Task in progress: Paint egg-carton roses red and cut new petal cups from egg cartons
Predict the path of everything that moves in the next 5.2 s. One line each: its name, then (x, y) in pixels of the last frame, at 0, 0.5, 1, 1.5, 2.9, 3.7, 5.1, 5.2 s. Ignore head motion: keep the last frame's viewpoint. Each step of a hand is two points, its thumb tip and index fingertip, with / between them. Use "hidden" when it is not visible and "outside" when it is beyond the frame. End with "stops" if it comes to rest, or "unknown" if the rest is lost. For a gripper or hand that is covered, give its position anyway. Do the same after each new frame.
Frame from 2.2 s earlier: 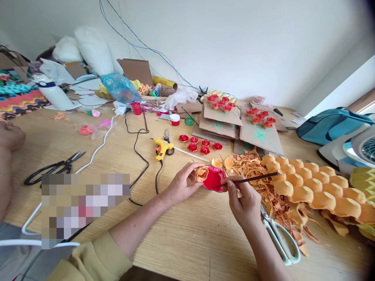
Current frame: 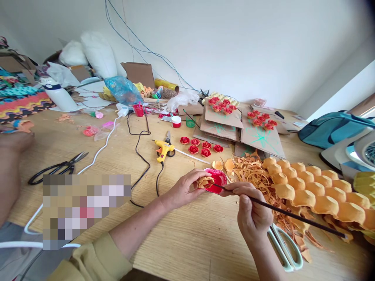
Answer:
orange egg-carton rose: (205, 183) (198, 174) (199, 177) (202, 183) (201, 180) (202, 179) (205, 184) (206, 185)
long dark paintbrush: (272, 208) (249, 184) (261, 189) (265, 207) (264, 196) (245, 183) (280, 213) (274, 213)
left hand: (208, 190)/(212, 177) (205, 183)/(203, 167) (208, 187)/(205, 171) (207, 190)/(210, 177) (205, 187)/(209, 173) (204, 186)/(207, 173) (207, 191)/(210, 177) (207, 192)/(211, 178)
right hand: (241, 195)/(233, 195) (231, 186)/(226, 189) (238, 187)/(230, 188) (236, 195)/(229, 193) (238, 191)/(230, 193) (229, 185)/(225, 191) (244, 199)/(236, 198) (239, 198)/(232, 196)

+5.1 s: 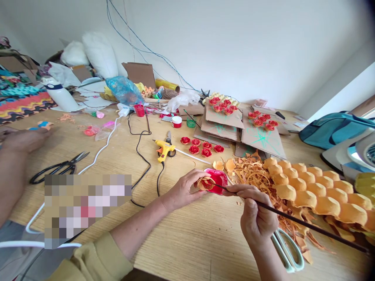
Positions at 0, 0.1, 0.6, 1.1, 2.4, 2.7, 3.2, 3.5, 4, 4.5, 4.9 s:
orange egg-carton rose: (206, 184) (207, 185) (206, 184) (205, 182) (204, 180) (201, 175) (198, 171) (197, 171) (202, 177) stops
long dark paintbrush: (281, 214) (276, 214) (275, 221) (266, 231) (263, 222) (262, 222) (245, 184) (251, 181) (266, 200) (261, 214) (261, 222)
left hand: (208, 191)/(211, 177) (208, 192)/(211, 178) (207, 191)/(212, 177) (206, 189)/(210, 176) (211, 189)/(209, 175) (208, 184)/(203, 171) (205, 179)/(201, 166) (206, 180)/(201, 166) (210, 187)/(207, 171) stops
right hand: (245, 199)/(237, 198) (241, 198)/(233, 196) (239, 203)/(231, 201) (235, 209)/(225, 207) (239, 206)/(229, 199) (236, 204)/(227, 201) (230, 186)/(227, 189) (235, 182)/(229, 185) (239, 190)/(236, 188) (230, 196)/(224, 194) (229, 198)/(223, 195)

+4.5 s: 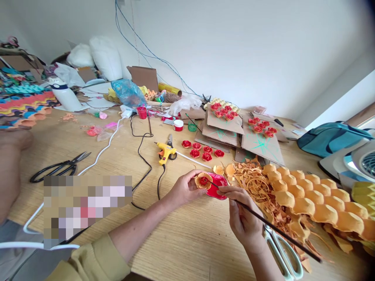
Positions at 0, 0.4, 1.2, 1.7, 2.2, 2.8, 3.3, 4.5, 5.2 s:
orange egg-carton rose: (203, 181) (205, 183) (201, 179) (199, 176) (200, 176) (200, 178) (205, 184) (206, 187) (206, 189)
long dark paintbrush: (261, 219) (262, 227) (268, 220) (263, 197) (251, 185) (274, 195) (269, 217) (260, 209) (268, 212)
left hand: (212, 192)/(208, 175) (212, 193)/(209, 176) (208, 189)/(203, 173) (208, 185)/(202, 170) (207, 185)/(202, 170) (205, 188)/(203, 173) (207, 191)/(210, 177) (208, 196)/(213, 179) (208, 197)/(212, 180)
right hand: (230, 200)/(225, 198) (229, 202)/(224, 200) (233, 201)/(230, 198) (237, 191)/(232, 187) (232, 189)/(230, 190) (243, 192)/(238, 189) (239, 202)/(230, 198) (232, 199)/(224, 194) (238, 199)/(231, 195)

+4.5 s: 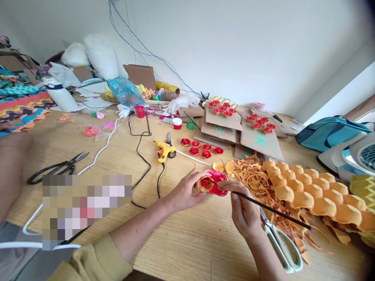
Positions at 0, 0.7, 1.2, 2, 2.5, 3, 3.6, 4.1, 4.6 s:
long dark paintbrush: (259, 204) (267, 206) (262, 208) (263, 211) (260, 198) (242, 180) (273, 202) (264, 205) (266, 203)
right hand: (232, 194)/(223, 190) (238, 194)/(230, 191) (233, 195)/(226, 192) (233, 197)/(226, 194) (234, 191)/(228, 188) (228, 186)/(227, 188) (243, 192)/(237, 189) (238, 194)/(230, 191) (239, 193)/(233, 191)

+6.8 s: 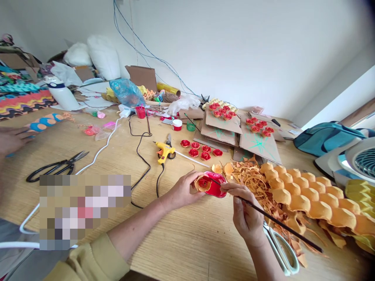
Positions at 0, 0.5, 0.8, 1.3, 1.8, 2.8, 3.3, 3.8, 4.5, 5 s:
orange egg-carton rose: (203, 184) (200, 180) (200, 179) (199, 179) (195, 172) (199, 181) stops
long dark paintbrush: (262, 213) (264, 213) (259, 214) (260, 205) (243, 184) (263, 208) (259, 209) (258, 215) (249, 221) (245, 222)
left hand: (207, 193)/(210, 178) (205, 188)/(205, 175) (206, 188)/(205, 175) (206, 188)/(204, 173) (203, 182)/(199, 170) (207, 191)/(205, 176) (209, 193)/(207, 178) (207, 191)/(206, 177) stops
right hand: (235, 198)/(228, 195) (236, 198)/(230, 195) (232, 199)/(225, 196) (234, 196)/(229, 193) (230, 188)/(228, 190) (237, 196)/(229, 193) (235, 197)/(226, 193) (232, 200)/(223, 197) (226, 202)/(217, 197) (223, 202)/(213, 196)

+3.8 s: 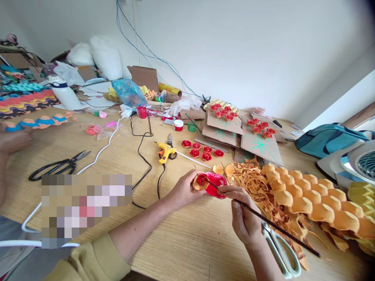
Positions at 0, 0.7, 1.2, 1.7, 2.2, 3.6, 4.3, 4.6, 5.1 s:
long dark paintbrush: (260, 217) (251, 222) (246, 224) (241, 225) (243, 224) (263, 214) (243, 221) (256, 220) (256, 218)
right hand: (234, 201)/(225, 198) (227, 203)/(219, 198) (224, 203)/(215, 197) (222, 205)/(213, 199) (223, 205)/(213, 199) (236, 200)/(228, 196) (224, 204)/(214, 200) (230, 200)/(222, 196) (229, 201)/(222, 196)

